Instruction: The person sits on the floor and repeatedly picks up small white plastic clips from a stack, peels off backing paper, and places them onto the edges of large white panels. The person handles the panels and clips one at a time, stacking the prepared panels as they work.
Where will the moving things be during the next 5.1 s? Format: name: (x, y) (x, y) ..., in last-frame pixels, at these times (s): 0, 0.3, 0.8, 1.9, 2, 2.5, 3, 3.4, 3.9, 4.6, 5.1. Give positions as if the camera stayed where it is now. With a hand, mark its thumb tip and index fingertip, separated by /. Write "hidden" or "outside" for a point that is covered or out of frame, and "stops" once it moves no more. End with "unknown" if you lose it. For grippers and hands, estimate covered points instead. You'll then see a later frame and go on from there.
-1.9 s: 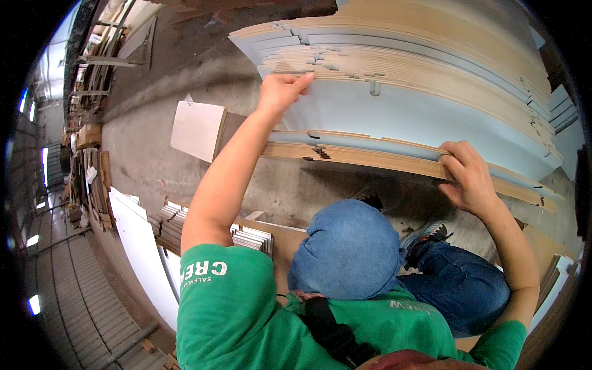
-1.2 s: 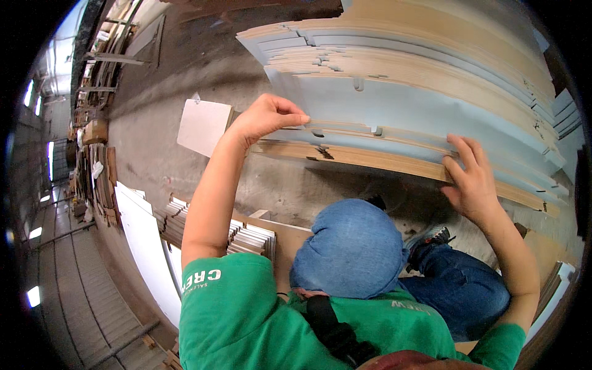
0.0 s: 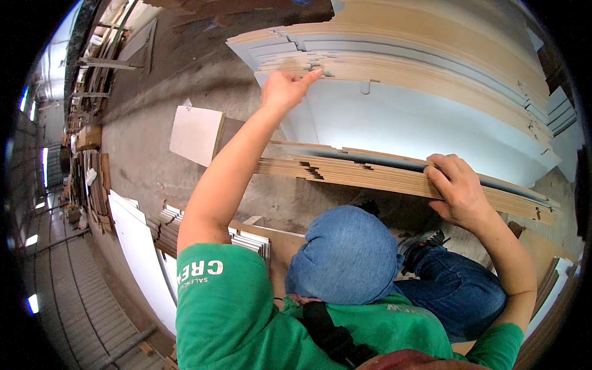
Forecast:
bundle of white cardboard panels: (393, 176) (394, 177) (395, 175) (387, 169) (387, 170) (389, 170) (384, 171) (410, 178) (478, 194) (468, 177) (450, 162)
white notched cardboard panel: (407, 122) (410, 123) (408, 140) hidden hidden hidden hidden hidden hidden hidden hidden
white notched cardboard panel: hidden hidden hidden (399, 117) (395, 122) (391, 144) hidden hidden hidden hidden hidden
white notched cardboard panel: hidden hidden hidden hidden hidden (397, 109) (398, 112) (421, 134) hidden hidden hidden
left hand: (317, 75)/(300, 94) (318, 79)/(300, 91) (311, 112)/(300, 119) (270, 87)/(268, 91) (265, 96)/(263, 99) (257, 108)/(256, 115) (268, 73)/(263, 84) (242, 105)/(247, 107) (219, 133)/(243, 128) (212, 140)/(238, 129) (222, 130)/(243, 120)
right hand: (437, 204)/(432, 172) (438, 204)/(432, 173) (440, 198)/(434, 166) (440, 199)/(432, 167) (440, 199)/(432, 168) (443, 198)/(433, 167) (440, 203)/(431, 172) (429, 195)/(426, 175) (570, 216)/(571, 209) (550, 198)/(544, 183) (544, 190)/(536, 181)

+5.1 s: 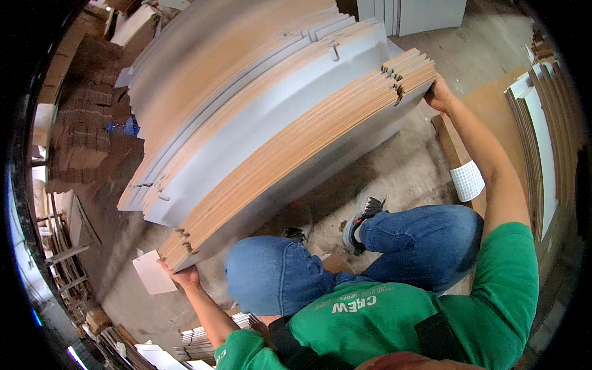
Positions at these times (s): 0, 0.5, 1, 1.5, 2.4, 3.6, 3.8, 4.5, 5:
bundle of white cardboard panels: (296, 159) (294, 172) (290, 171) (319, 131) hidden (577, 168) (555, 159) (535, 159) (509, 157)
left hand: (160, 264)/(168, 248) (183, 262)/(187, 247) (180, 258)/(182, 245) (150, 248)/(161, 242) unknown
right hand: (425, 66)/(413, 68) (437, 77)/(427, 79) (440, 80)/(428, 83) (438, 77)/(426, 77) unknown

